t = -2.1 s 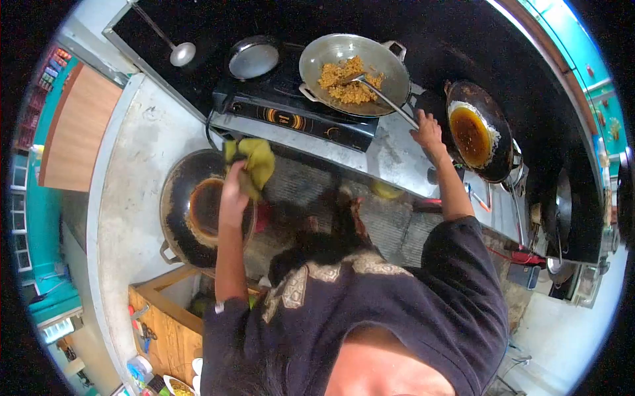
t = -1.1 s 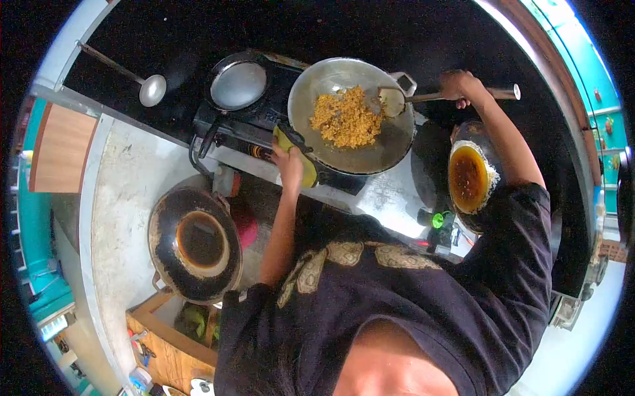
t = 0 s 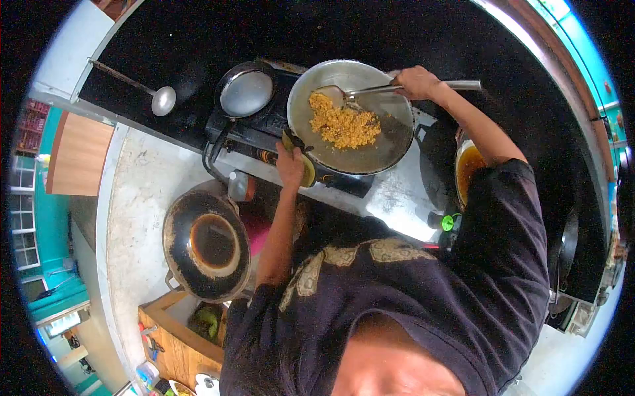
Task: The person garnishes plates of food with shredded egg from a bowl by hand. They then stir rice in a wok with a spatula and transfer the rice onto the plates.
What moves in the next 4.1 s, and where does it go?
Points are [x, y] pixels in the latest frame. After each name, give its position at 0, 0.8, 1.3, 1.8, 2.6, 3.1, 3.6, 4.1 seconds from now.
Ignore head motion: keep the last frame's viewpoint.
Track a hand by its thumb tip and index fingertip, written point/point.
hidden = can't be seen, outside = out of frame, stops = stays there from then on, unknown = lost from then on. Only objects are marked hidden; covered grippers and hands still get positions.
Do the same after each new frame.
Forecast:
long metal spatula: [393, 87] [422, 134] [397, 144] [417, 129] [386, 138] [407, 132] [402, 137] [424, 106]
olive green cloth: [299, 158] [301, 162] [311, 167] [310, 173] [323, 184] [324, 180] [323, 178] [318, 176]
left hand: [297, 149]/[277, 140] [297, 149]/[281, 142] [307, 154]/[287, 146] [305, 159]/[294, 158] [317, 170]/[303, 162] [315, 167]/[301, 162] [313, 164]/[301, 160] [310, 164]/[292, 159]
right hand: [401, 87]/[402, 85] [421, 139]/[426, 134] [396, 147]/[394, 141] [416, 130]/[417, 128] [370, 140]/[372, 139] [402, 133]/[403, 130] [396, 140]/[394, 138] [419, 107]/[419, 103]

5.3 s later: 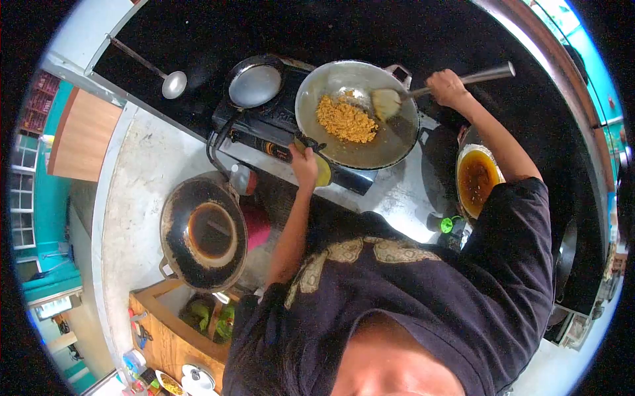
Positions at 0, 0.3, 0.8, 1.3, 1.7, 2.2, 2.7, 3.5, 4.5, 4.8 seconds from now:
long metal spatula: [433, 88] [416, 124] [405, 126] [410, 143] [419, 108] [428, 91] [396, 79] [430, 138] [403, 122] [399, 148]
right hand: [437, 91]/[434, 87] [416, 128]/[417, 123] [409, 127]/[408, 136] [408, 143]/[418, 143] [411, 108]/[412, 106] [426, 89]/[425, 89] [403, 81]/[388, 75] [444, 147]/[432, 133] [401, 128]/[398, 116] [400, 150]/[390, 135]

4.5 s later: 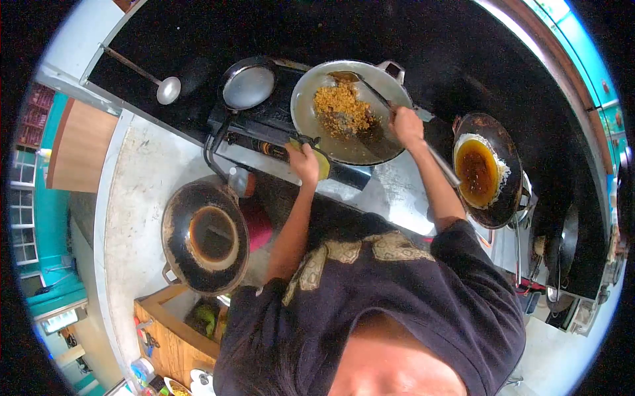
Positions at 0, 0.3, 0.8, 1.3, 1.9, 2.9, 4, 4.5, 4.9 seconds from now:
long metal spatula: [397, 115] [395, 141] [421, 148] [398, 113] [408, 117] [426, 114] [386, 127] [374, 117] [415, 138]
right hand: [396, 121]/[392, 109] [395, 142]/[385, 128] [427, 158]/[419, 147] [400, 120]/[395, 106] [412, 122]/[403, 108] [415, 117]/[426, 120] [389, 131]/[391, 127] [374, 116]/[378, 118] [417, 140]/[416, 136]

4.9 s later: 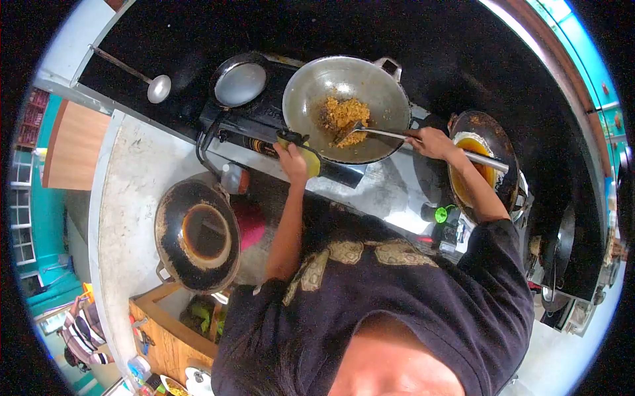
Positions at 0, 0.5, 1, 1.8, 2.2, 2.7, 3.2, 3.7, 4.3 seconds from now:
long metal spatula: [409, 137] [406, 151] [384, 141] [382, 140] [393, 153] stops
olive green cloth: [302, 154] [303, 158] [304, 159] [302, 217] [304, 241] [297, 272] [332, 295] [327, 336] [308, 352]
left hand: [292, 143]/[277, 140] [293, 147]/[280, 140] [296, 148]/[279, 143] [281, 211]/[295, 202] [288, 229]/[305, 224] [288, 260]/[302, 259] [328, 301]/[324, 294] [324, 334]/[317, 331] [305, 352]/[302, 348]
right hand: [410, 139]/[410, 135] [408, 154]/[407, 148] [384, 141]/[385, 139] [385, 150]/[382, 132] [307, 197]/[311, 176] [302, 267]/[292, 279] [330, 287]/[323, 291] [363, 325]/[359, 309] [346, 331]/[349, 329]

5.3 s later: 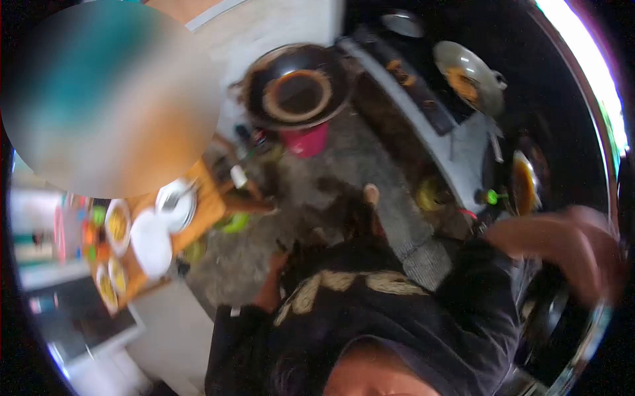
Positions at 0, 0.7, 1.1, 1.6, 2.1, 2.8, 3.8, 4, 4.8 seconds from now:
long metal spatula: [489, 121] [489, 121] [489, 121] [489, 121] [489, 121] [493, 117] [518, 92] [509, 103] [512, 104]
olive green cloth: hidden [341, 171] [343, 137] [363, 117] [416, 63] [443, 75] stops
left hand: [289, 255]/[285, 255] [349, 173]/[334, 167] [350, 139]/[337, 138] [359, 111]/[359, 118] [410, 54]/[421, 61] [438, 61]/[441, 64] [447, 66]/[441, 70] stops
right hand: [577, 155]/[580, 151] [422, 112]/[422, 113] [425, 110]/[426, 112] [422, 107]/[421, 118] [493, 109]/[508, 102] [497, 123]/[503, 113] [524, 90]/[525, 94] [516, 101]/[513, 103] [509, 97]/[506, 95]

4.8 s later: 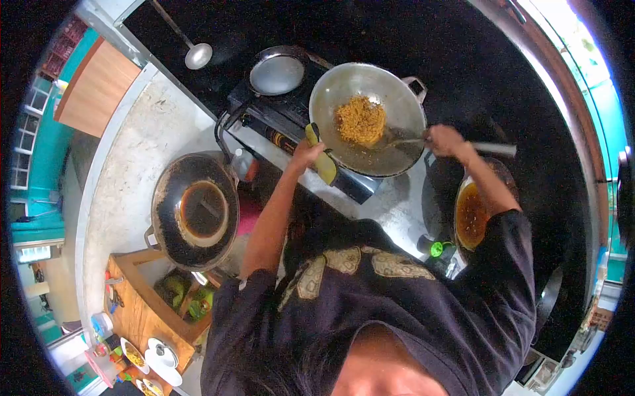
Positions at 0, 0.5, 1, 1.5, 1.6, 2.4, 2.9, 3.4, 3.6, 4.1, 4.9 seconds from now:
long metal spatula: [440, 143] [401, 142] [412, 164] [414, 152] [424, 166] [443, 135] [448, 122] [426, 95] [452, 106] [427, 108] [411, 153]
olive green cloth: [321, 156] [323, 158] [330, 164] [328, 162] [328, 162] [325, 160] [318, 154] [311, 148] [312, 148] [311, 148] [321, 160]
right hand: [431, 143]/[427, 139] [401, 142]/[398, 146] [395, 159]/[397, 155] [403, 156]/[406, 156] [407, 161]/[410, 161] [431, 135]/[431, 130] [439, 117]/[436, 113] [427, 99]/[428, 98] [445, 105]/[445, 98] [418, 111]/[406, 103] [409, 153]/[408, 148]

